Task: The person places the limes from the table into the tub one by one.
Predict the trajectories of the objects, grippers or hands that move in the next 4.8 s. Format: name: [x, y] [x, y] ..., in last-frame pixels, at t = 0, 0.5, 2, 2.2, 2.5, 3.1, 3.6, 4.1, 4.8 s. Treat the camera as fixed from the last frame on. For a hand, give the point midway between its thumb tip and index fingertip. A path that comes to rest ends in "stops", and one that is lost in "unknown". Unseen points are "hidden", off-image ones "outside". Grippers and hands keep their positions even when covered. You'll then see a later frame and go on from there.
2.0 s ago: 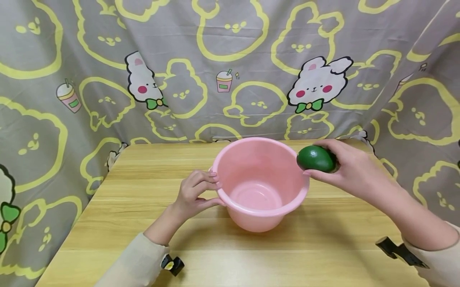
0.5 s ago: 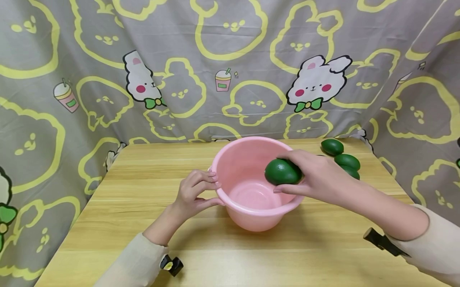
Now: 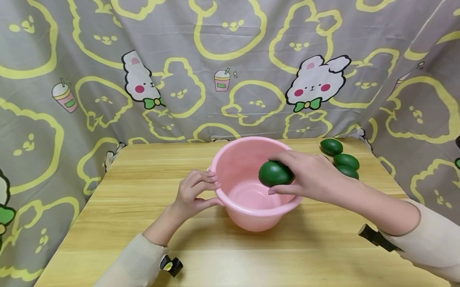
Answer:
green lime: [276, 174] [265, 183] stops
right hand: [271, 178] [277, 170] [299, 143] [300, 141] [306, 137] [310, 131] [315, 130] stops

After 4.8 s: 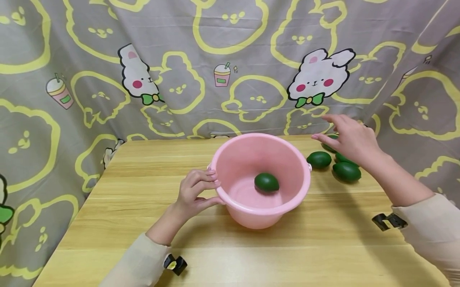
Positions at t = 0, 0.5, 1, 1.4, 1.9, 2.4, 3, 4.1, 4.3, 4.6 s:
right hand: [321, 126] [322, 128] [321, 132] [324, 132] [322, 136] [320, 139] [319, 146] [314, 157] stops

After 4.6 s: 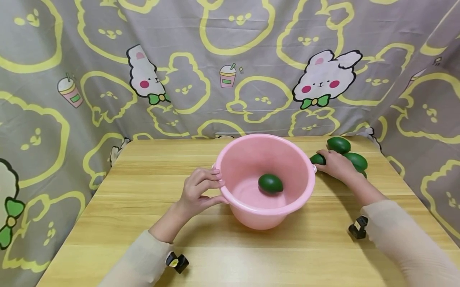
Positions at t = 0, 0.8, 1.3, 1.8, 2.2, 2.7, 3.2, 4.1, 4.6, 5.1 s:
green lime: [320, 162] [318, 164] [317, 166] [319, 170] [321, 173] [322, 176] [324, 179] [327, 182] stops
right hand: [317, 159] [315, 163] [317, 166] [315, 172] [316, 175] [318, 179] [319, 182] [322, 184] stops

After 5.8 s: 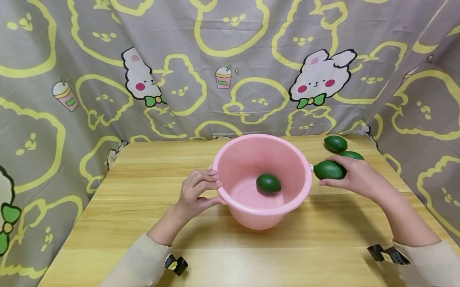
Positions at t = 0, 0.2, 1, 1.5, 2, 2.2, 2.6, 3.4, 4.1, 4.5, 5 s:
green lime: [330, 171] [331, 166] [329, 155] [313, 159] [290, 165] [278, 165] [251, 206] stops
right hand: [325, 174] [327, 169] [325, 157] [308, 163] [284, 169] [272, 170] [261, 168] [273, 164] [289, 158] [298, 154] [310, 151]

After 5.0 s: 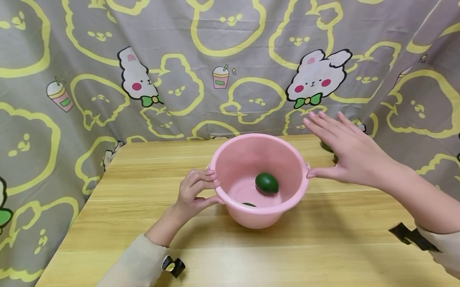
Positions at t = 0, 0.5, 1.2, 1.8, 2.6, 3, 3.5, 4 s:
right hand: [307, 149] [319, 149] [331, 153] [337, 154] [347, 157] unknown

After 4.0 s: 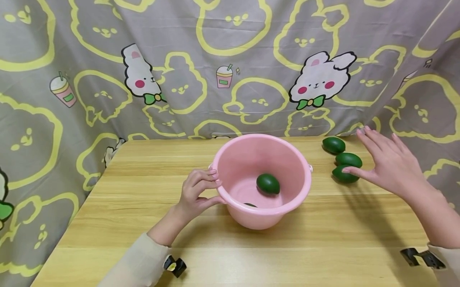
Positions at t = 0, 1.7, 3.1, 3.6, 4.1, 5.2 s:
right hand: [353, 153] [347, 152] [345, 162] [342, 166] [341, 169] [342, 173]

